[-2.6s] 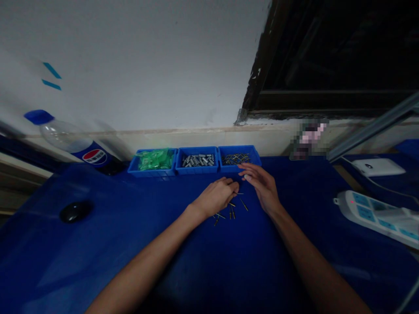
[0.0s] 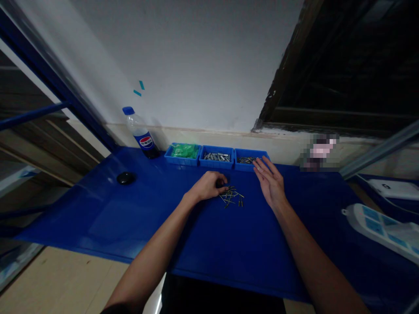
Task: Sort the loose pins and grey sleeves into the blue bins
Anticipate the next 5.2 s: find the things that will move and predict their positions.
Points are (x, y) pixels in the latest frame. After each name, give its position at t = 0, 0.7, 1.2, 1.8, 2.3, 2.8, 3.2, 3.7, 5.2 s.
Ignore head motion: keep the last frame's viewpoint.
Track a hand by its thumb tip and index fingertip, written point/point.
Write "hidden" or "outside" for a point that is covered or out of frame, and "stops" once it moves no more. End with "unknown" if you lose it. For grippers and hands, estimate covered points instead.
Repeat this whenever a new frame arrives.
thin metal pin: hidden hidden hidden hidden (228, 176) (235, 177) (239, 176) hidden hidden
left hand: (227, 189)/(227, 185) (229, 180)/(233, 178) (234, 178)/(233, 176) (225, 186)/(229, 179) (227, 181)/(231, 176) (234, 178)/(230, 176) (232, 183)/(232, 174) (229, 182)/(232, 180) (232, 191)/(234, 189)
right hand: (259, 169)/(262, 157) (254, 172)/(253, 168) (239, 180)/(238, 176) (256, 171)/(256, 158) (250, 172)/(246, 168) (238, 182)/(236, 177) (245, 175)/(244, 175) (252, 171)/(250, 166) (248, 174)/(246, 167)

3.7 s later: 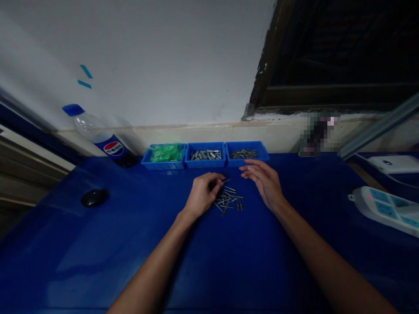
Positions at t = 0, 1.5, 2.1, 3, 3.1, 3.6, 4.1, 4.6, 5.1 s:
left hand: (223, 183)/(226, 180) (228, 193)/(230, 189) (221, 188)/(227, 186) (227, 184)/(225, 181) (227, 182)/(224, 179) (226, 181)/(222, 176) (224, 182)/(224, 177) (219, 187)/(227, 180) (226, 183)/(225, 165)
right hand: (248, 167)/(245, 161) (244, 171)/(241, 163) (245, 171)/(240, 164) (243, 171)/(239, 166) (242, 172)/(238, 168) (233, 182)/(232, 175) (234, 179)/(235, 177) (245, 169)/(245, 161) (235, 181)/(232, 175)

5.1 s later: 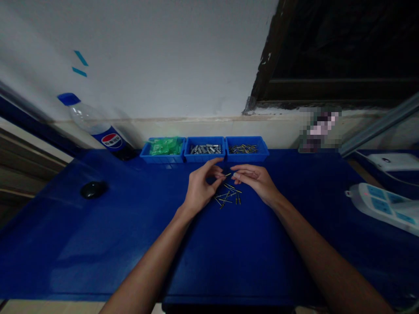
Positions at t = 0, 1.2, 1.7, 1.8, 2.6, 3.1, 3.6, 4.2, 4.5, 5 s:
thin metal pin: (230, 186) (229, 185) (228, 175) (229, 175) (241, 172) hidden hidden hidden hidden hidden
thin metal pin: hidden hidden hidden hidden hidden (230, 178) (233, 176) (242, 170) (236, 174) (231, 178)
left hand: (225, 178)/(224, 161) (226, 185)/(225, 186) (225, 177)/(225, 173) (225, 178)/(225, 173) (228, 190)/(228, 190) (228, 180)/(228, 178) (229, 179)/(227, 173) (224, 176)/(226, 176) (224, 176)/(225, 177) (228, 181)/(229, 181)
right hand: (234, 176)/(231, 170) (245, 165)/(243, 157) (236, 170)/(232, 173) (238, 170)/(233, 173) (256, 158)/(248, 151) (247, 160)/(240, 164) (238, 169)/(235, 172) (246, 172)/(242, 172) (241, 175)/(239, 176) (232, 180)/(233, 177)

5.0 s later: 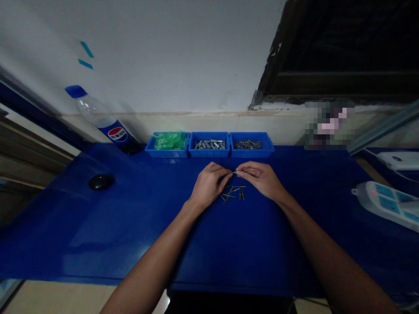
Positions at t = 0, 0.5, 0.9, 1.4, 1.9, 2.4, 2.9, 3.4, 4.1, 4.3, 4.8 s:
thin metal pin: hidden hidden (225, 176) (231, 171) (238, 162) hidden hidden hidden hidden hidden hidden
thin metal pin: hidden hidden hidden hidden (226, 175) (228, 175) (234, 170) hidden hidden hidden hidden
thin metal pin: hidden hidden hidden hidden hidden hidden hidden hidden (238, 184) (235, 175) (235, 172)
left hand: (232, 175)/(233, 176) (220, 182)/(219, 175) (218, 179)/(227, 176) (228, 169)/(223, 164) (226, 171)/(227, 166) (224, 175)/(230, 175) (230, 172)/(229, 160) (239, 188)/(236, 180) (239, 186)/(238, 185) (237, 176)/(236, 176) (233, 175)/(235, 169)
right hand: (237, 174)/(237, 171) (245, 163)/(248, 148) (244, 164)/(245, 153) (235, 173)/(236, 166) (243, 166)/(244, 160) (249, 162)/(250, 150) (240, 170)/(238, 164) (250, 161)/(252, 149) (251, 159)/(252, 149) (251, 160)/(251, 151) (239, 173)/(237, 171)

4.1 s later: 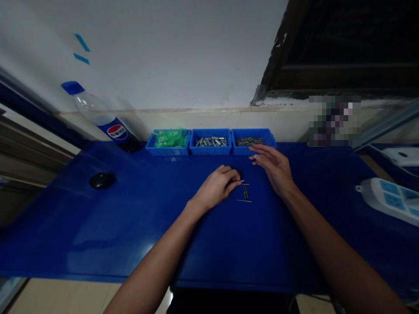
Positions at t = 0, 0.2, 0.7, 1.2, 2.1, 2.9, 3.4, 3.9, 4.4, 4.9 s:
thin metal pin: (240, 181) (238, 172) (237, 169) hidden hidden hidden hidden hidden hidden hidden
thin metal pin: hidden hidden hidden (233, 178) (234, 169) (236, 170) hidden hidden hidden hidden
thin metal pin: hidden hidden hidden hidden hidden hidden (233, 176) (230, 176) (233, 174) (238, 168)
left hand: (241, 183)/(240, 183) (239, 173)/(239, 173) (235, 172)/(237, 166) (233, 184)/(232, 179) (235, 171)/(234, 170) (234, 173)/(235, 168) (229, 177)/(230, 178) (229, 175)/(229, 177) (234, 169)/(233, 166) (240, 169)/(230, 169)
right hand: (254, 156)/(254, 146) (253, 157)/(253, 147) (241, 170)/(239, 168) (254, 155)/(259, 139) (250, 157)/(250, 150) (239, 172)/(239, 170) (254, 156)/(258, 141) (252, 157)/(253, 148) (247, 161)/(245, 155) (242, 170)/(240, 166)

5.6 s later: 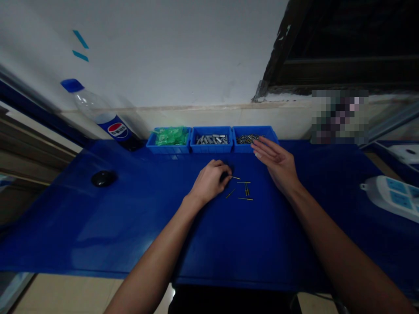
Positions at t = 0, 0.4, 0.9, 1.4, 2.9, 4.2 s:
thin metal pin: (235, 178) (237, 172) (238, 164) (239, 167) hidden hidden
left hand: (229, 177)/(231, 176) (230, 172)/(232, 174) (234, 167)/(234, 160) (235, 169)/(236, 163) (235, 173)/(246, 169) (242, 184)/(248, 182)
right hand: (255, 155)/(259, 138) (253, 156)/(253, 145) (246, 162)/(242, 159) (247, 168)/(245, 163) (253, 158)/(252, 146) (252, 159)/(256, 136)

